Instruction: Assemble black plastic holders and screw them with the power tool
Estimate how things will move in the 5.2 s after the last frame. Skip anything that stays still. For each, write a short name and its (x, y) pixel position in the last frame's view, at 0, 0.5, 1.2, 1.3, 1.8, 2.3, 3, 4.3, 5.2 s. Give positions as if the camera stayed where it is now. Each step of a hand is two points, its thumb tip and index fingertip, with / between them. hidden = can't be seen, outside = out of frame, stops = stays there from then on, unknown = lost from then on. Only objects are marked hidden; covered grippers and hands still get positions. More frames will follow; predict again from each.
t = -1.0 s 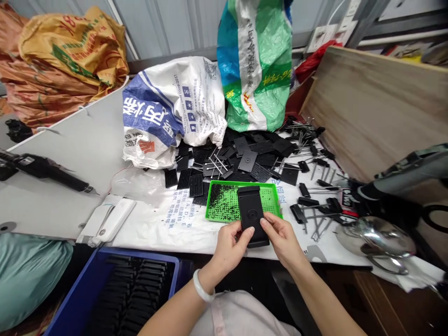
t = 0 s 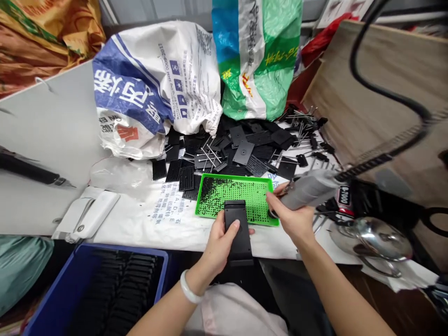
assembled black plastic holder: (238, 231) (240, 228) (241, 228) (240, 229) (241, 228) (243, 227) (254, 227) (243, 228) (242, 229)
gray electric screwdriver: (308, 190) (303, 195) (309, 199) (307, 190) (309, 195) (329, 188) (324, 194) (298, 196) (293, 183)
left hand: (241, 219)/(238, 214) (245, 215)/(240, 212) (247, 216)/(242, 212) (248, 217)/(243, 213) (248, 216)/(243, 213) (247, 216)/(243, 213) (262, 214)/(255, 209) (249, 215)/(242, 212) (250, 215)/(245, 212)
right hand: (265, 191)/(274, 190) (266, 192)/(276, 192) (255, 192)/(270, 195) (255, 195)/(268, 194) (268, 194)/(278, 196) (270, 184)/(285, 185) (276, 189)/(287, 192) (262, 192)/(271, 193) (242, 180)/(256, 181)

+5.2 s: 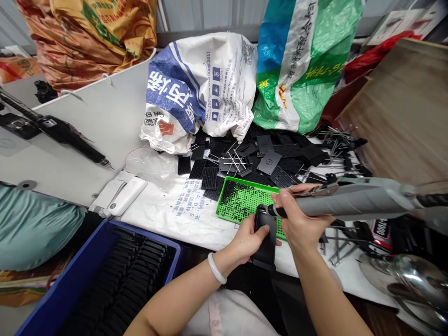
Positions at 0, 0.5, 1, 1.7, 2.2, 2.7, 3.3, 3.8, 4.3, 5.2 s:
assembled black plastic holder: (265, 238) (265, 237) (268, 238) (256, 209) (258, 209) (257, 211) (257, 209) (255, 203) (268, 205) (257, 200)
gray electric screwdriver: (343, 201) (330, 197) (328, 204) (325, 212) (380, 224) (362, 220) (364, 222) (390, 207) (355, 178) (350, 174)
left hand: (275, 225)/(269, 221) (274, 225)/(269, 218) (277, 230)/(269, 224) (244, 190)/(264, 196) (245, 189)/(264, 196) (245, 191)/(263, 195) (244, 190)/(261, 196) (250, 183)/(266, 193) (258, 185)/(274, 195) (246, 183)/(263, 189)

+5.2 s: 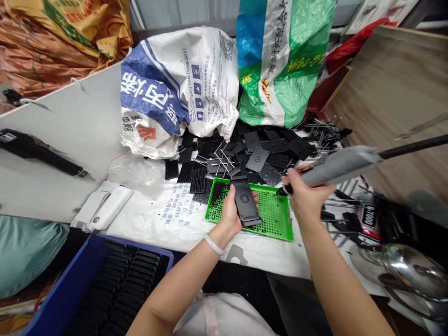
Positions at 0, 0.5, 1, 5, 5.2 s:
gray electric screwdriver: (333, 169) (312, 197) (302, 208) hidden hidden
left hand: (233, 184)/(251, 189) (233, 185)/(250, 191) (240, 185)/(251, 195) (201, 191)/(199, 185) (200, 192)/(191, 174)
right hand: (285, 170)/(297, 171) (265, 191)/(276, 194) (257, 199)/(270, 202) (247, 173)/(243, 172) (225, 170)/(233, 166)

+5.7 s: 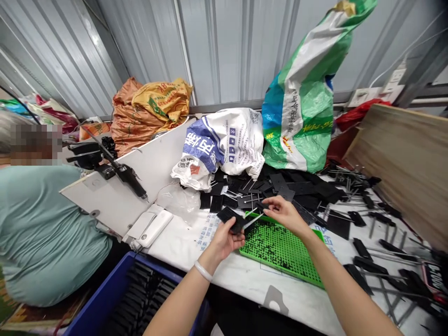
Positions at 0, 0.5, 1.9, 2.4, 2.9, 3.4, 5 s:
black ribbed base plate: (231, 220) (249, 247) (275, 269) (281, 272) (286, 279) (292, 283) (262, 253)
black clamp jaw with metal rods: (260, 211) (253, 227) (280, 241) (282, 241) (288, 255) (293, 257) (265, 273)
left hand: (237, 216)/(239, 222) (248, 250)/(253, 238) (270, 246)/(284, 254) (271, 245)/(288, 256) (284, 251)/(293, 261) (293, 260)/(298, 264) (262, 236)/(268, 240)
right hand: (264, 207)/(262, 202) (267, 220)/(263, 221) (280, 237)/(270, 232) (281, 238)/(271, 233) (291, 251)/(279, 242) (295, 253)/(284, 246) (351, 203)/(360, 202)

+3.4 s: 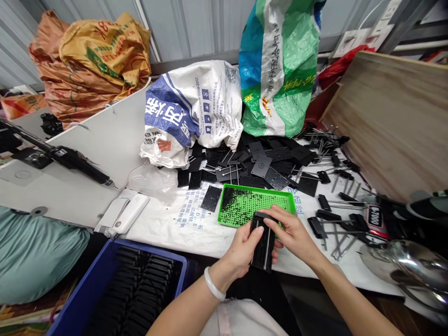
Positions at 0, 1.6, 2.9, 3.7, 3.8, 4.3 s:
black ribbed base plate: (262, 245) (236, 223) (227, 237) (244, 236) (240, 230) (249, 240)
black clamp jaw with metal rods: (265, 222) (239, 240) (227, 257) (245, 258) (242, 249) (247, 264)
black clamp jaw with metal rods: hidden hidden (332, 160) (304, 161) (292, 165) (258, 215)
left hand: (265, 226)/(269, 227) (237, 208)/(243, 210) (232, 224)/(235, 225) (244, 219)/(245, 219) (242, 214)/(243, 215) (256, 231)/(254, 224)
right hand: (267, 219)/(257, 213) (322, 165)/(330, 163) (318, 161)/(325, 156) (312, 161)/(309, 162) (299, 165)/(299, 167) (262, 214)/(255, 206)

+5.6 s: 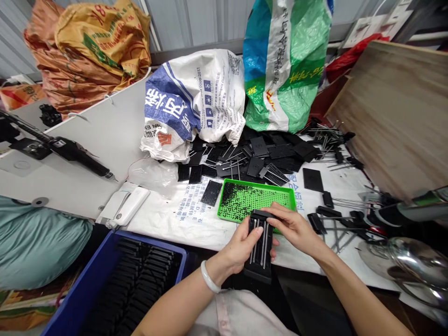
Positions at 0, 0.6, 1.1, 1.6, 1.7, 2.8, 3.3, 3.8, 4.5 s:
black ribbed base plate: (259, 247) (259, 243) (260, 240) (247, 230) (241, 228) (241, 221) stops
black clamp jaw with metal rods: (257, 272) (258, 267) (259, 264) (250, 252) (246, 248) (246, 242) stops
black clamp jaw with metal rods: (262, 219) (261, 217) (260, 214) (242, 207) (236, 206) (234, 197) (238, 196) (236, 195) (234, 195)
flat black cover plate: (313, 180) (313, 180) (313, 180) (309, 174) (308, 173) (284, 200) (250, 217) (244, 217) (241, 219)
left hand: (264, 226)/(263, 222) (263, 224)/(260, 219) (260, 221)/(259, 214) (246, 215)/(246, 212) (241, 211)/(240, 208) (222, 200)/(246, 202) (226, 201)/(247, 198) (230, 203)/(241, 200) (236, 207)/(238, 199)

